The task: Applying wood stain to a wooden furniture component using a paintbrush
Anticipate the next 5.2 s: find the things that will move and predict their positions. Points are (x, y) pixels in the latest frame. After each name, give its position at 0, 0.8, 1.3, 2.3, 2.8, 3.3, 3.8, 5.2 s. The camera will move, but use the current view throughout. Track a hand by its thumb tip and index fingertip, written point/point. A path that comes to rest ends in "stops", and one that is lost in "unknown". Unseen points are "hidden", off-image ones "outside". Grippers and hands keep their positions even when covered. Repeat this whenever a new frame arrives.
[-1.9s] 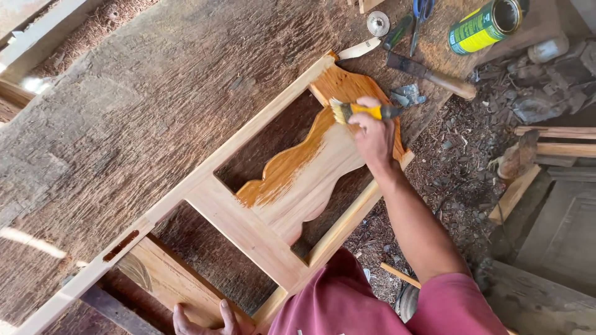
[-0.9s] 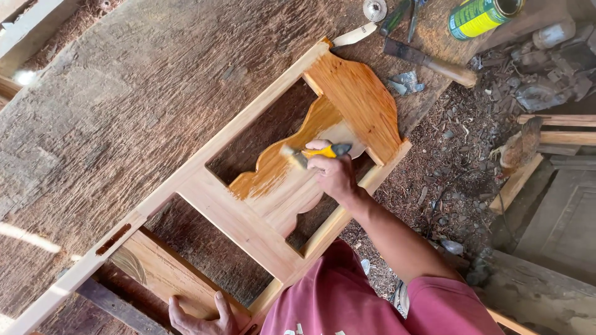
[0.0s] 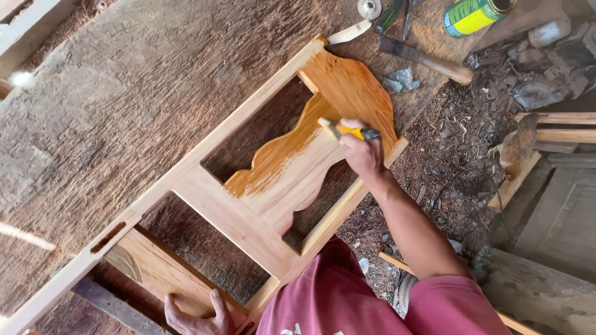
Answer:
yellow and black paintbrush: (349, 132) (330, 141) (371, 129) (321, 186) (314, 168) (321, 195) (344, 178) (365, 164)
right hand: (340, 131)/(341, 140) (329, 142)/(325, 144) (361, 125)/(362, 132) (317, 191)/(321, 205) (307, 174)/(309, 174) (324, 193)/(310, 198) (338, 176)/(330, 164) (362, 161)/(357, 167)

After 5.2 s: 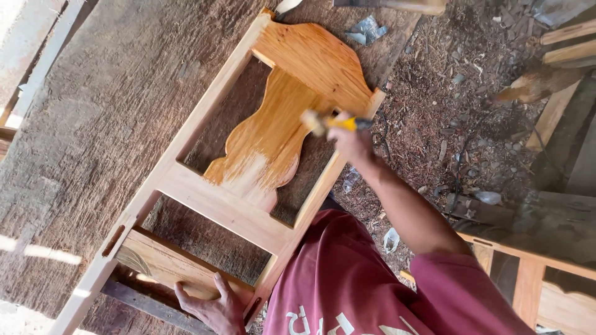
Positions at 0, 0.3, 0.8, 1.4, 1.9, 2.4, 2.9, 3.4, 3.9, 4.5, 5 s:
yellow and black paintbrush: (336, 124) (344, 108) (333, 101) (358, 96) (494, 10) outside outside outside outside outside outside
left hand: (217, 275)/(175, 285) (218, 275)/(176, 286) (216, 276)/(173, 287) (259, 287)/(240, 302) (416, 2)/outside outside outside outside outside outside outside
right hand: (332, 121)/(329, 129) (338, 105)/(338, 112) (325, 107)/(323, 116) (360, 101)/(363, 107) (496, 30)/(486, 24) outside outside outside outside outside outside

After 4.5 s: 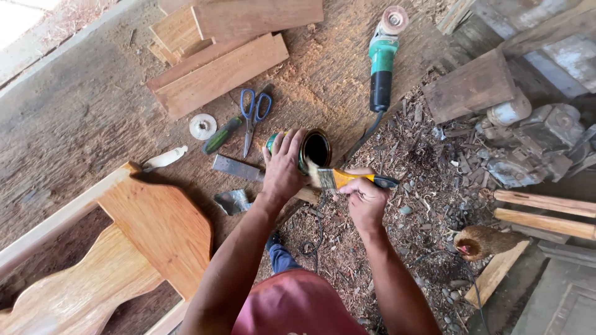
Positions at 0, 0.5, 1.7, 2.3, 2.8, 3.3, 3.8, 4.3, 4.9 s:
yellow and black paintbrush: (352, 180) (362, 152) hidden outside outside outside outside outside (16, 318)
green and yellow can of wood stain: (302, 151) (303, 157) (17, 226) outside outside stops
left hand: (309, 182)/(303, 130) (313, 186)/(314, 138) (54, 240)/outside outside outside outside outside outside outside
right hand: (348, 183)/(346, 192) (366, 156)/(362, 155) unknown

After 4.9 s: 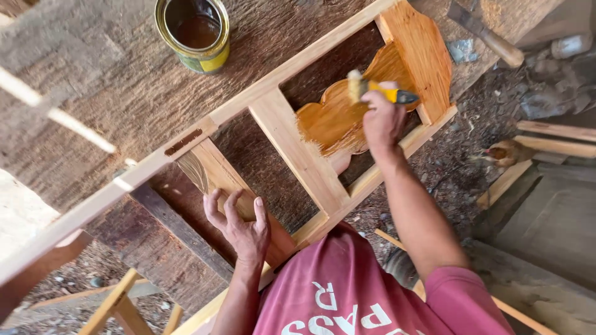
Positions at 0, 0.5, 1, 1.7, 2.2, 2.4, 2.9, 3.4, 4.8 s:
yellow and black paintbrush: (382, 92) (399, 77) (396, 124) (351, 146) (358, 163) (358, 171) (397, 138) (406, 138) (386, 101)
right hand: (368, 100)/(356, 100) (388, 85)/(379, 85) (377, 133)/(375, 129) (336, 160)/(336, 161) (353, 169)/(351, 173) (353, 175)/(352, 182) (376, 150)/(375, 151) (387, 150)/(388, 146) (377, 108)/(375, 119)

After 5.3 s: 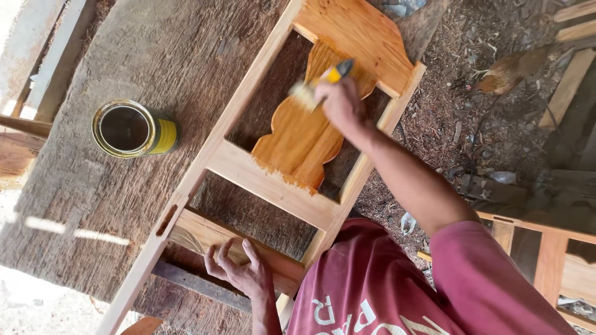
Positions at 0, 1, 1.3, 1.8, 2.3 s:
yellow and black paintbrush: (322, 83) (126, 96) (123, 94) (115, 104) (146, 136)
green and yellow can of wood stain: (134, 130) (144, 124) stops
left hand: (244, 242)/(234, 242) (174, 128)/(90, 133) (171, 128)/(91, 133) (171, 129)/(84, 137) (171, 129)/(86, 138)
right hand: (321, 104)/(320, 108) (150, 111)/(138, 128) (139, 104)/(134, 116) (127, 106)/(129, 123) (162, 133)/(165, 150)

